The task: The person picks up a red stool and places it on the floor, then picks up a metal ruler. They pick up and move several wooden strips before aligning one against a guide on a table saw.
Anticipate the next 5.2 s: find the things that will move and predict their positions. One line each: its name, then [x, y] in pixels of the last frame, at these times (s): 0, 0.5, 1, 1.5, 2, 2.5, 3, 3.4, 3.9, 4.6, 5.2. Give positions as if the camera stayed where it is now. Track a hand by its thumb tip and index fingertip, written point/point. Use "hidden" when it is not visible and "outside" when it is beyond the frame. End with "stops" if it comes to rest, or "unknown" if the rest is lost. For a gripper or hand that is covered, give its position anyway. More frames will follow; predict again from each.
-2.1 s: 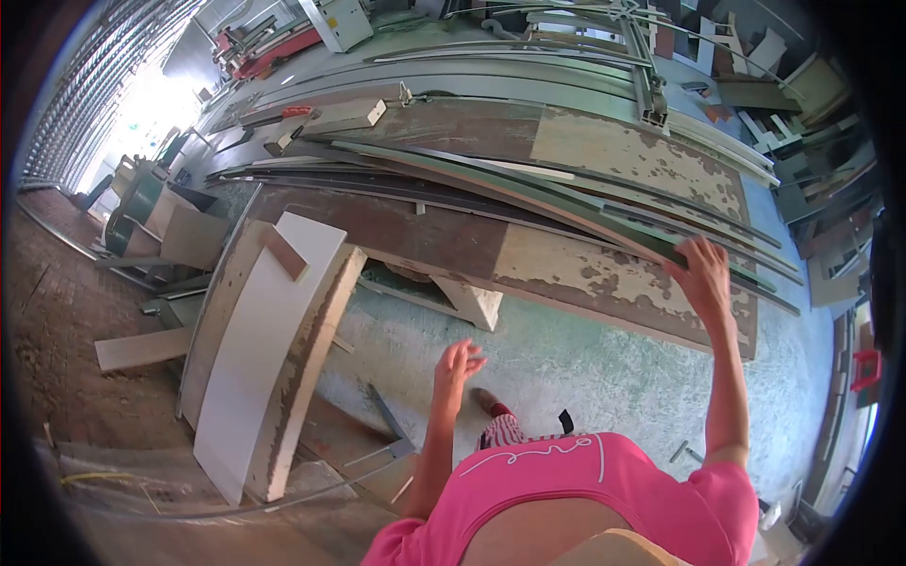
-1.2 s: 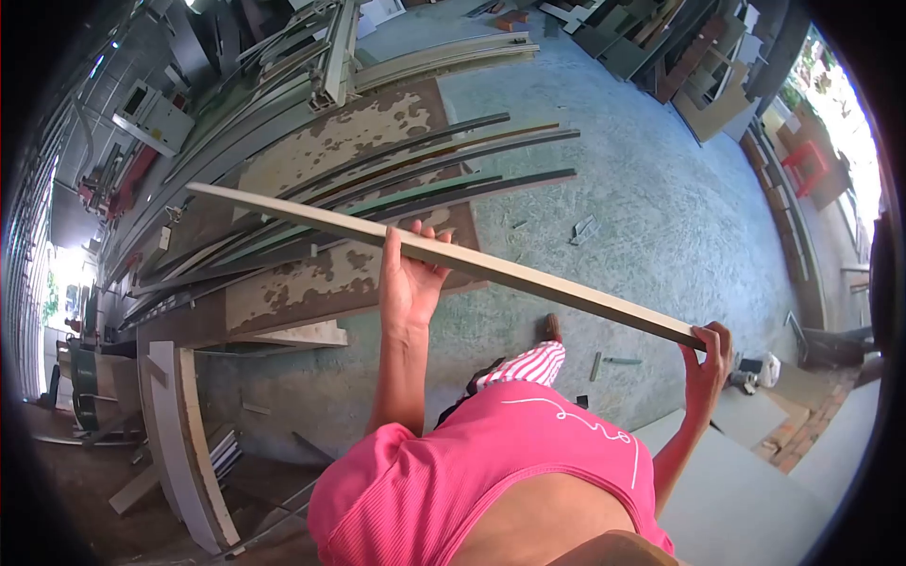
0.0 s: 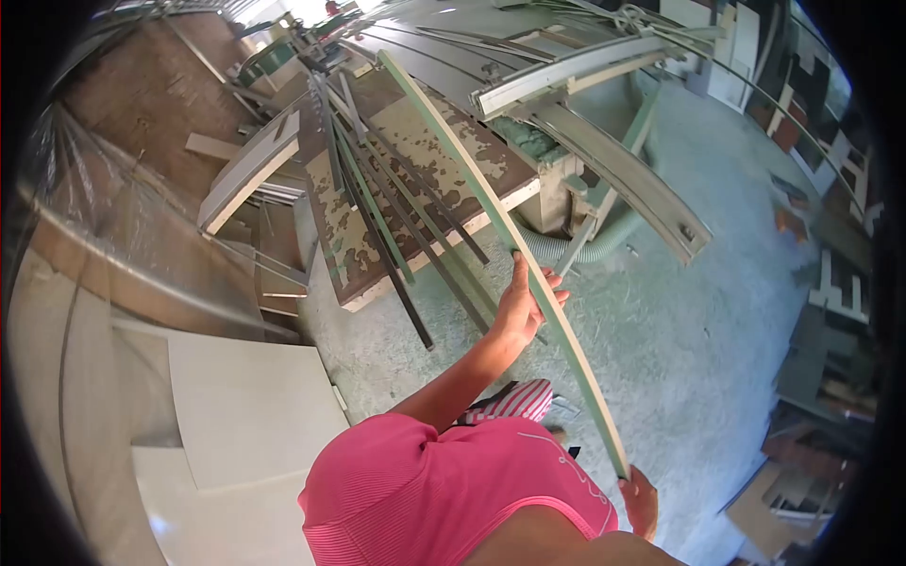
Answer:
light wooden strip with green edge: [498, 219] [537, 183] [529, 131] [516, 84] [459, 75] [441, 90] [438, 83] [444, 78] [441, 78] [452, 76] [447, 85]
saw's sliding table with crosscut fence: [446, 59] [446, 59] [446, 59] [446, 59] [446, 59] [446, 59] [446, 59] [446, 59] [477, 78] [483, 73] [488, 79]
left hand: [514, 255]/[546, 270] [532, 193]/[552, 203] [502, 134]/[517, 138] [520, 117]/[527, 124] [518, 142]/[520, 145] [503, 156]/[507, 160] [488, 145]/[493, 152] [483, 122]/[498, 128] [471, 115]/[484, 122] [486, 118]/[499, 127] [497, 135]/[511, 144]
right hand: [624, 484]/[631, 470] [670, 369]/[669, 365] [651, 235]/[651, 230] [604, 163]/[603, 166] [512, 131]/[519, 139] [491, 142]/[501, 143] [487, 132]/[497, 131] [481, 122]/[490, 127] [473, 59]/[478, 61] [489, 64]/[493, 69] [511, 77]/[517, 82]

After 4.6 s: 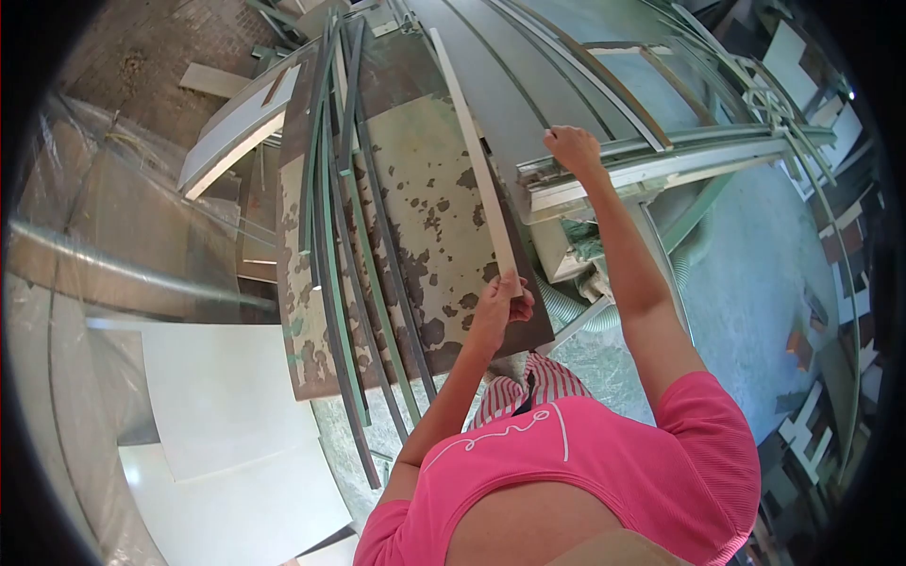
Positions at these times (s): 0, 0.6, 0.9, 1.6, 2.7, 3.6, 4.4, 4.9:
light wooden strip with green edge: [477, 156] [461, 184] [457, 194] [461, 196] [483, 141] [479, 119] [472, 91] [471, 86]
saw's sliding table with crosscut fence: [538, 85] [540, 108] [550, 127] [569, 142] [550, 141] stops
left hand: [507, 271]/[523, 283] [509, 328]/[525, 339] [510, 343]/[524, 352] [517, 340]/[529, 349] [557, 286]/[538, 275] [557, 280]/[535, 242] [543, 220]/[525, 191] [534, 198]/[518, 171]
right hand: [549, 131]/[553, 137] [577, 187]/[583, 193] [591, 218]/[600, 226] [615, 273]/[625, 284] [521, 228]/[530, 194] [513, 204]/[521, 172] [502, 161]/[506, 133] [496, 145]/[500, 119]

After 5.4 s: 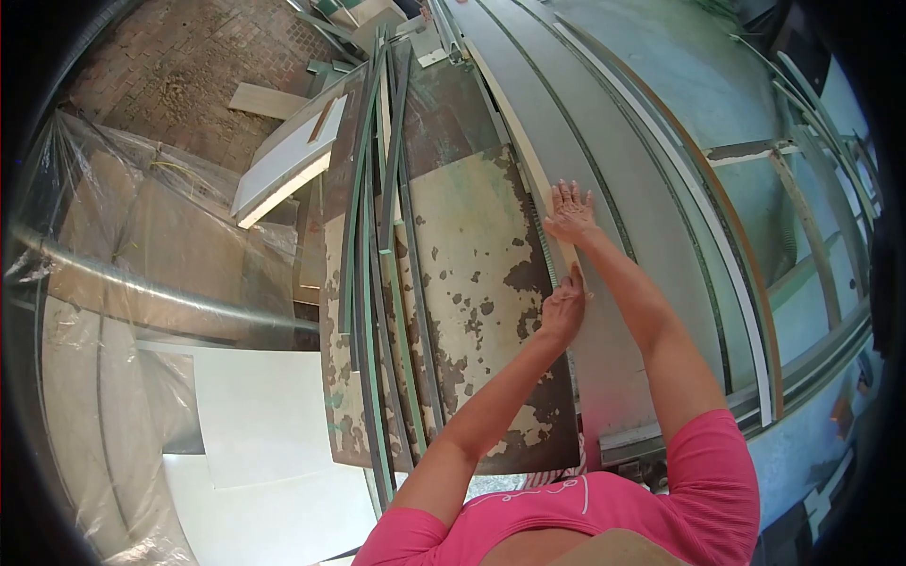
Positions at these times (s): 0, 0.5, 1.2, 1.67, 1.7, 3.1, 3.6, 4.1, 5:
light wooden strip with green edge: [524, 141] [517, 128] [517, 121] [511, 111] [510, 111] [506, 98] [501, 85] [506, 72] [498, 85]
left hand: [587, 297]/[573, 264] [577, 271]/[561, 238] [569, 247]/[553, 217] [565, 240]/[551, 208] [565, 239]/[551, 208] [531, 167]/[522, 147] [532, 151]/[517, 133] [529, 147]/[516, 138] [535, 225]/[530, 209]
right hand: [548, 219]/[557, 185] [539, 198]/[547, 167] [532, 182]/[540, 153] [528, 171]/[538, 144] [529, 170]/[539, 145] [538, 165]/[543, 158] [534, 165]/[544, 153] stops

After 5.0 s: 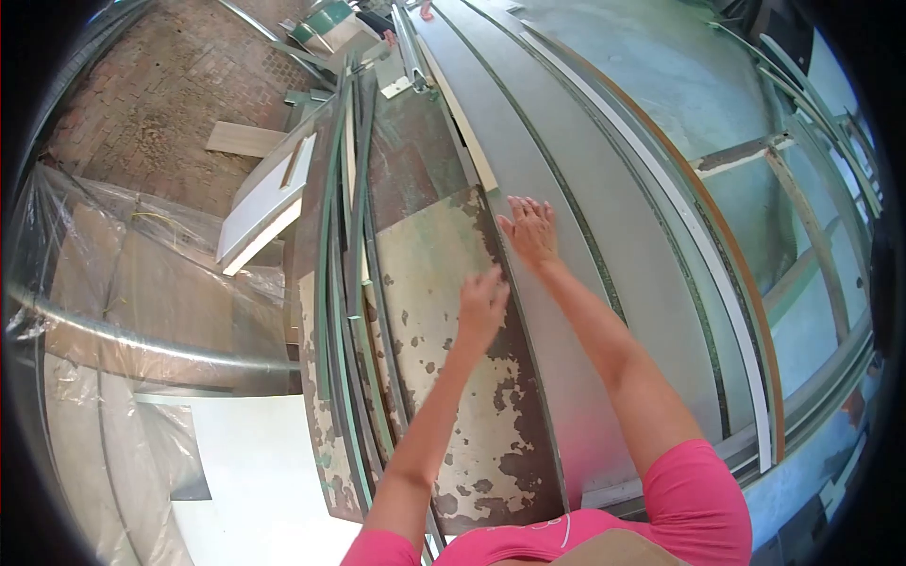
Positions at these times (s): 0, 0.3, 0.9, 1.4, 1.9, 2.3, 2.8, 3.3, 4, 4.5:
light wooden strip with green edge: [460, 116] [460, 116] [452, 120] [456, 115] [534, 143] [585, 204] [613, 183] [628, 200] [640, 217] [641, 203]
dark laminated wooden strip: [360, 177] [360, 177] [360, 177] [360, 177] [360, 177] [360, 177] [360, 177] [361, 189] [344, 234] [416, 463]
left hand: [505, 291]/[498, 272] [472, 439]/[467, 422] [444, 488]/[439, 476] [454, 493]/[449, 481] [451, 519]/[448, 505] [429, 550]/[423, 537] [357, 507]/[349, 495] [352, 311]/[337, 309] [373, 404]/[363, 406] outside
right hand: [500, 217]/[515, 196] [485, 203]/[505, 176] [477, 179]/[493, 160] [492, 178]/[504, 165] [649, 276]/[658, 251] [666, 377]/[688, 351] [703, 390]/[722, 376] [697, 402]/[718, 388] [696, 405]/[719, 388] [417, 505]/[436, 492]

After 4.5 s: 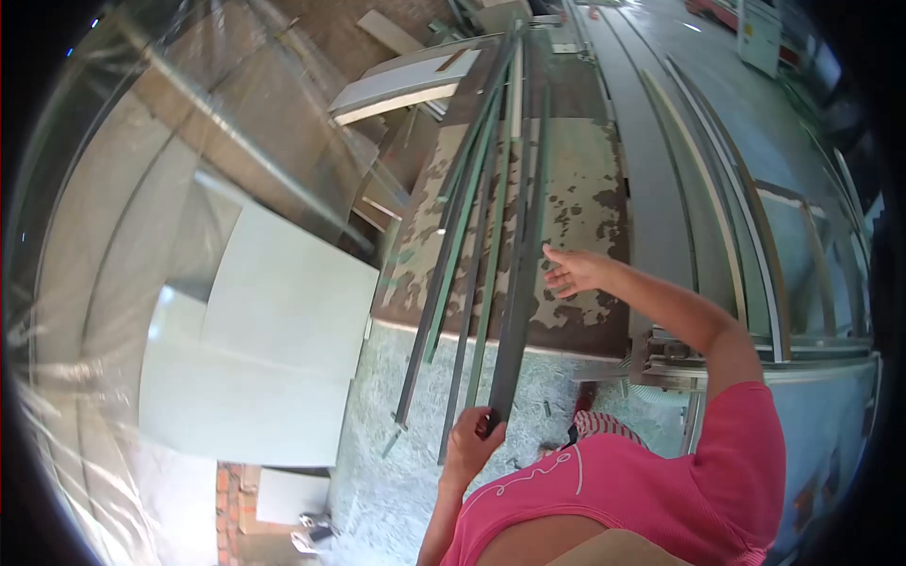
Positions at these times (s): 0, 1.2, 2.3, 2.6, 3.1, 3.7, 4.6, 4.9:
dark laminated wooden strip: [528, 248] [627, 207] [629, 187] [631, 185] [632, 187] [629, 162] [622, 142] [623, 150]
left hand: [502, 424]/[489, 411] [612, 423]/[603, 421] [627, 366]/[621, 378] [637, 352]/[632, 367] [646, 322]/[638, 342] [647, 285]/[640, 312] [635, 233]/[637, 256] [630, 216]/[631, 238]
right hand: [545, 250]/[546, 265] [617, 254]/[634, 238] [627, 219]/[640, 196] [630, 212]/[640, 187] [632, 197]/[638, 174] [628, 178]/[631, 156] [618, 147]/[619, 127] [615, 141]/[615, 123]

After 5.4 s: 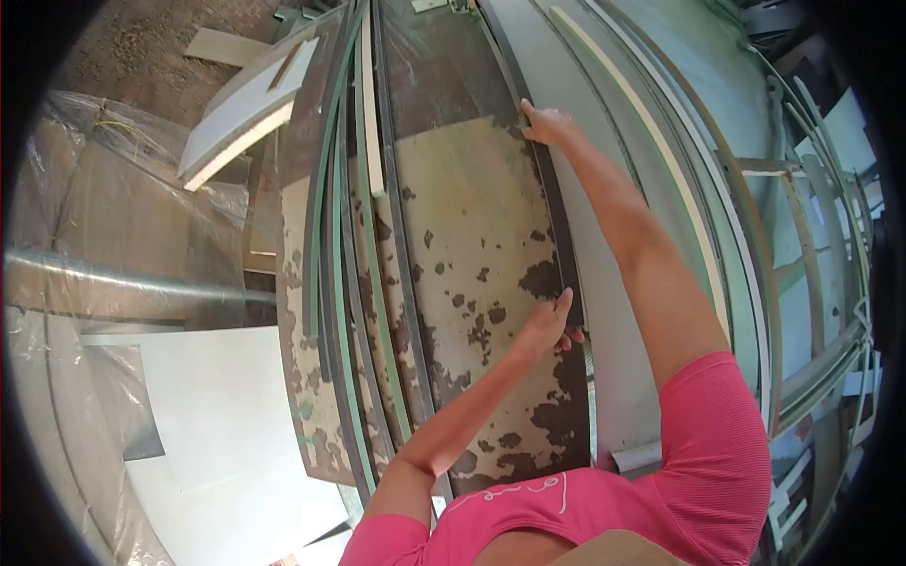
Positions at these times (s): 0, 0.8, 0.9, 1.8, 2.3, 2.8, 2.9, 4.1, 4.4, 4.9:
dark laminated wooden strip: [535, 134] [538, 121] [539, 119] [546, 101] [539, 85] [534, 77] [532, 72] [515, 52] [513, 48] [548, 25]
left hand: [570, 289]/[572, 312] [591, 266]/[583, 286] [590, 266]/[583, 286] [597, 230]/[593, 253] [581, 190]/[583, 211] [588, 176]/[585, 195] [587, 179]/[579, 191] [534, 119]/[533, 107] [522, 143]/[522, 123] [387, 376]/[376, 360]
right hand: [524, 130]/[523, 98] [527, 118]/[538, 92] [527, 118]/[541, 92] [551, 141]/[558, 115] [545, 138]/[557, 112] [552, 141]/[559, 114] [548, 138]/[554, 113] [518, 99]/[539, 83] [526, 93]/[542, 82] [617, 107]/[627, 97]

